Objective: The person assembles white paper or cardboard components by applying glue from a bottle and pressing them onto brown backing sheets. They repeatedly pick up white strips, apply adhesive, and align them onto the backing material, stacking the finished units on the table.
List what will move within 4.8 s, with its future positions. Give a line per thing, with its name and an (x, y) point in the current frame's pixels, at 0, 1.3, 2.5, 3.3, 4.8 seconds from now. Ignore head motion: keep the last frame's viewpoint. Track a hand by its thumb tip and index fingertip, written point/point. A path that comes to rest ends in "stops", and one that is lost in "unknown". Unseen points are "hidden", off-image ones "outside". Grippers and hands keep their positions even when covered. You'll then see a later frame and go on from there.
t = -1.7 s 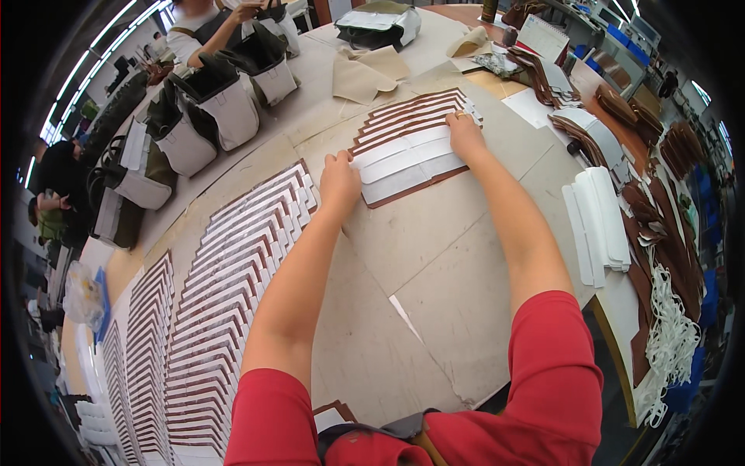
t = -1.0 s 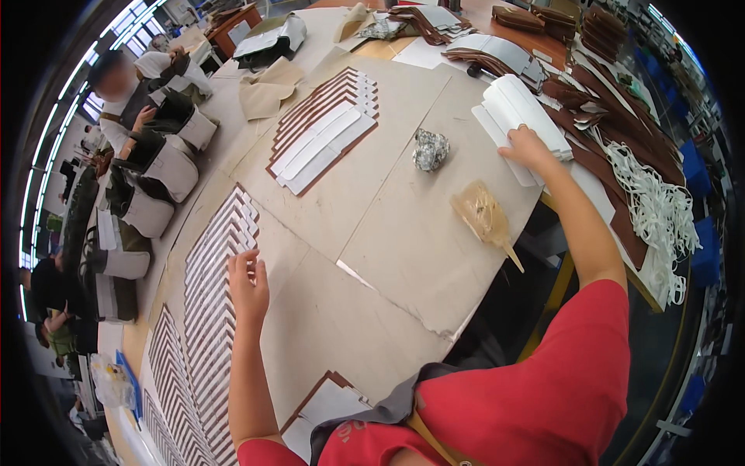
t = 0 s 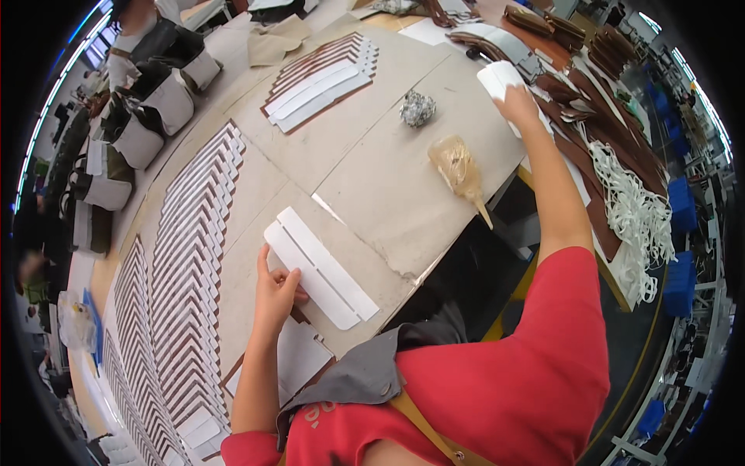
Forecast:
white slotted paper strip: (320, 268) (292, 271) stops
white slotted paper strip: (502, 84) (408, 82) (321, 203) (322, 236) (364, 242)
white slotted paper strip: (502, 84) (399, 86) (312, 212) (313, 243) (299, 229)
white slotted paper strip: (502, 84) (418, 79) (325, 199) (324, 234) (286, 253)
left hand: (297, 271)/(271, 247) (313, 144)/(250, 128) (315, 215)/(300, 189) (304, 266)/(293, 228) (253, 275)/(238, 236)
right hand: (498, 100)/(507, 94) (442, 98)/(438, 99) (354, 206)/(345, 208) (343, 216)/(335, 225) (362, 210)/(373, 219)

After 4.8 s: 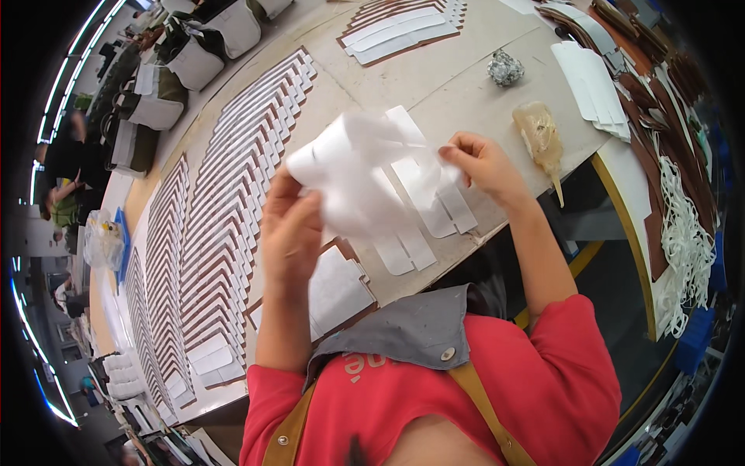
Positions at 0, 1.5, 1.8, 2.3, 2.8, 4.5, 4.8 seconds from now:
glue squeeze bottle: (539, 139) (539, 139) (539, 139) (539, 139) (539, 139) (275, 135) (275, 130)
white slotted paper strip: (435, 186) (435, 186) (422, 171) (412, 158) (418, 175) stops
white slotted paper strip: (378, 151) (430, 164) stops
white slotted paper strip: (352, 181) (557, 105) stops
left hand: (313, 196)/(303, 152) (423, 215)/(425, 193) (424, 223)/(427, 199) (415, 220)/(414, 195) (382, 231)/(381, 210) (367, 231)/(365, 216) (367, 231)/(365, 216)
right hand: (440, 152)/(448, 165) (519, 107)/(517, 101) (442, 176)/(449, 169) (430, 162)/(432, 149) (463, 161)/(474, 150) (374, 74)/(377, 79) (366, 74)/(375, 76)

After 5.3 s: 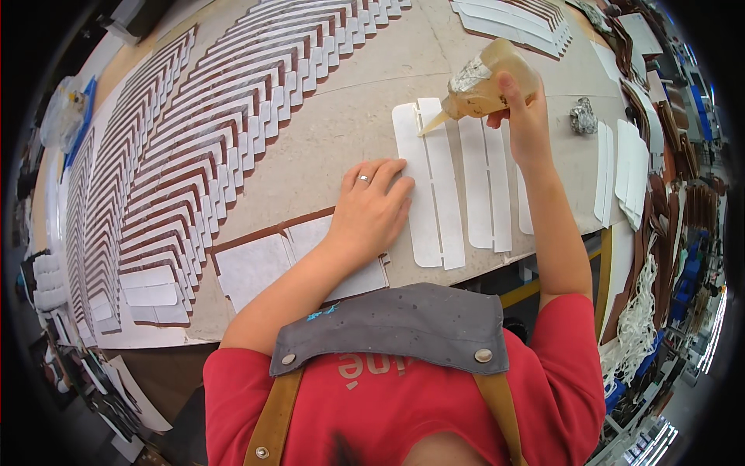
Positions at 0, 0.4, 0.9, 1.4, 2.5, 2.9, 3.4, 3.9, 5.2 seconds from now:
glue squeeze bottle: (487, 84) (497, 123) (502, 191) (523, 97) (502, 158) (531, 160) (497, 59) (506, 131) (503, 80)
right hand: (503, 73)/(503, 66) (510, 110)/(507, 95) (512, 177)/(508, 148) (545, 87)/(519, 78) (503, 144)/(503, 128) (553, 144)/(521, 131) (495, 52)/(501, 50) (504, 119)/(504, 107) (487, 77)/(515, 56)

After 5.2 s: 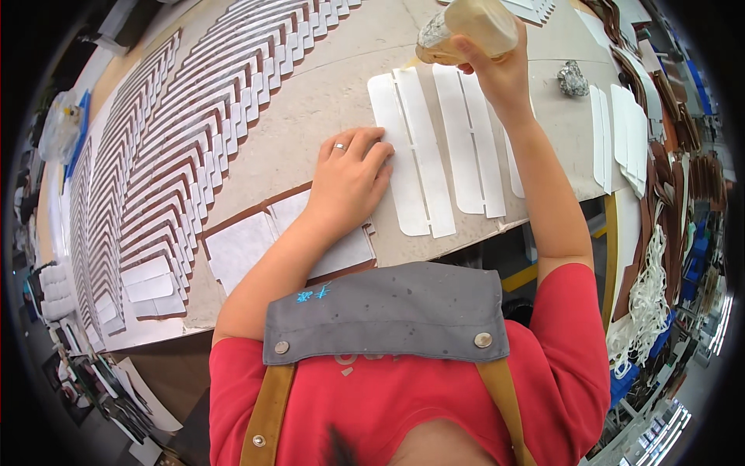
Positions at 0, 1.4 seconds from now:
glue squeeze bottle: (466, 31) (513, 156)
right hand: (458, 37)/(486, 17) (539, 142)/(517, 129)

